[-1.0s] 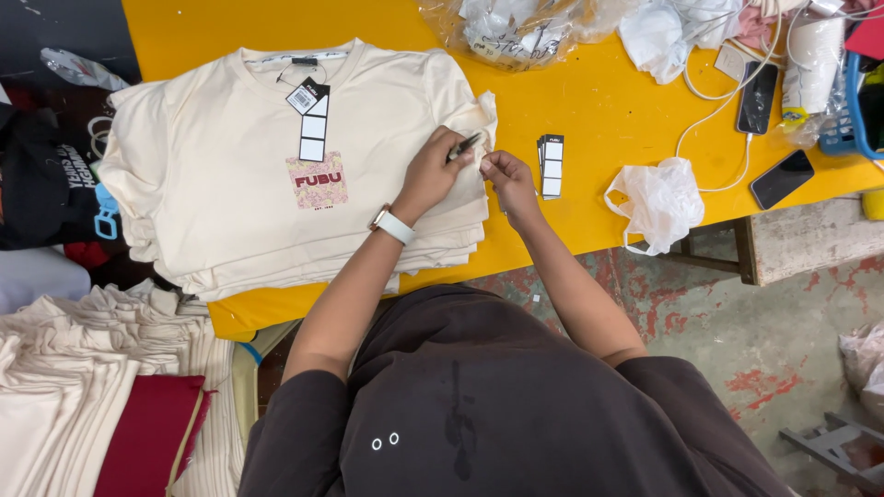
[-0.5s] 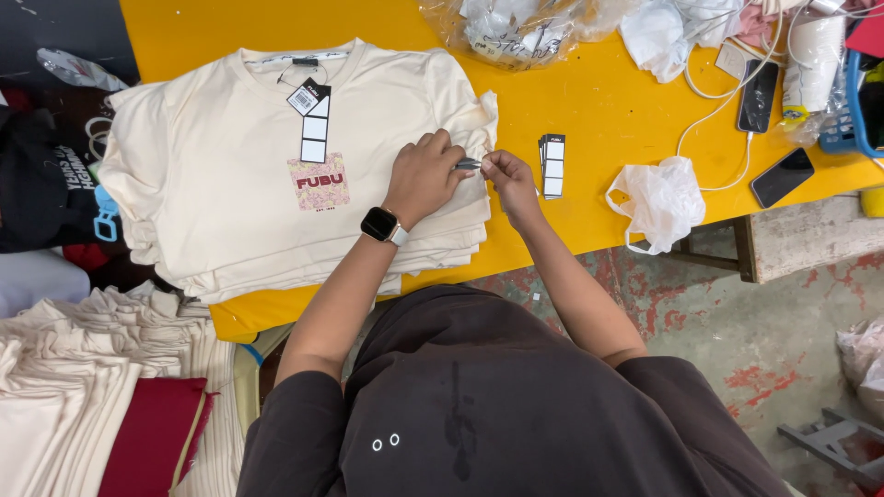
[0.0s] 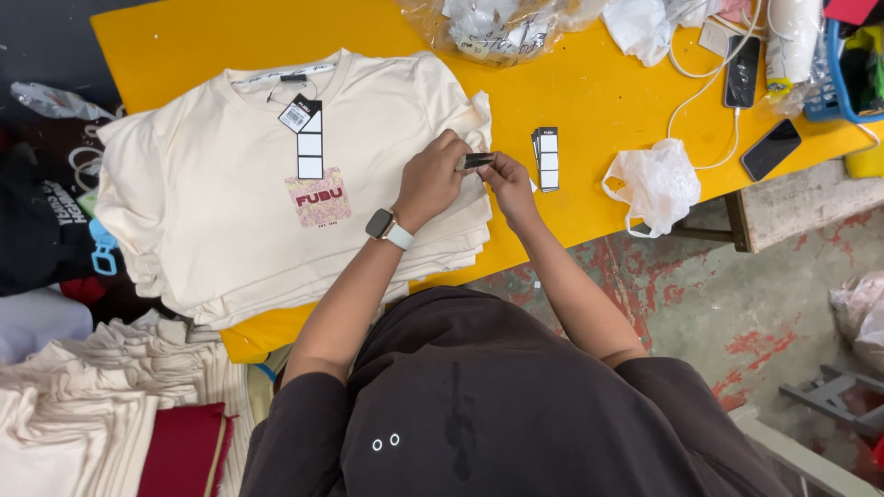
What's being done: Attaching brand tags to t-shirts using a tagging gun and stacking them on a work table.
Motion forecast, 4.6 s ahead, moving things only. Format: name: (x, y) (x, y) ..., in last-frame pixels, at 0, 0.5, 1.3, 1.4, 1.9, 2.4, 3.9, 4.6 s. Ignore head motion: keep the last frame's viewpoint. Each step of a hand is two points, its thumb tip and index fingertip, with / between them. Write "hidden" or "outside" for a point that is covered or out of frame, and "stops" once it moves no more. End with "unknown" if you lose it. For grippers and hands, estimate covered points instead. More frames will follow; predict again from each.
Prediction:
black thread snips: (475, 160) (452, 138) (453, 162) (450, 149) (467, 161) (456, 159) (408, 201) (207, 61)
left hand: (469, 163)/(467, 158) (462, 149)/(456, 141) (456, 170)/(447, 160) (452, 158)/(443, 154) (473, 173)/(463, 164) (466, 164)/(450, 164) (417, 201)/(405, 190) (206, 71)/(197, 52)
right hand: (480, 162)/(472, 167) (479, 162)/(475, 169) (475, 165)/(471, 171) (480, 162)/(476, 167) (652, 142)/(672, 127) (726, 107)/(744, 86) (520, 140)/(512, 144) (540, 159)/(542, 138)

